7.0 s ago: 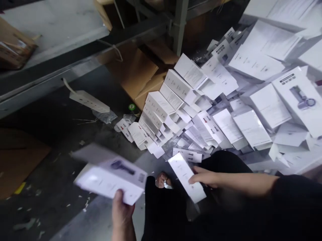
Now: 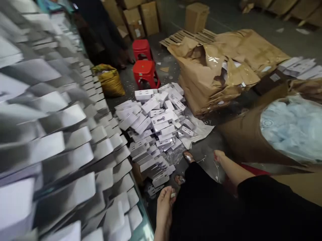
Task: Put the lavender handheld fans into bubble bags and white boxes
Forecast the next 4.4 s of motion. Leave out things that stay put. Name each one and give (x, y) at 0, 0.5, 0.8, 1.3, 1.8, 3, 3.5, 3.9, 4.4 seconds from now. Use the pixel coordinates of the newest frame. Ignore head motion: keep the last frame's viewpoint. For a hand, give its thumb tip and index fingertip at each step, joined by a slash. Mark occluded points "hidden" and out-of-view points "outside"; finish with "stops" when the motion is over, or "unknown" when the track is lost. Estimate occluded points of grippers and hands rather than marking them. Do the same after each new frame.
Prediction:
white fan box: (187, 131) (187, 131) (187, 131) (188, 131) (208, 137) (174, 151) outside outside hidden
white fan box: (189, 124) (189, 124) (189, 124) (190, 123) (208, 131) (191, 167) outside outside hidden
left hand: (172, 187)/(172, 189) (182, 142)/(182, 143) (182, 137)/(182, 138) (183, 138)/(183, 139) (186, 134)/(184, 131) (186, 182)/(184, 176) outside unknown

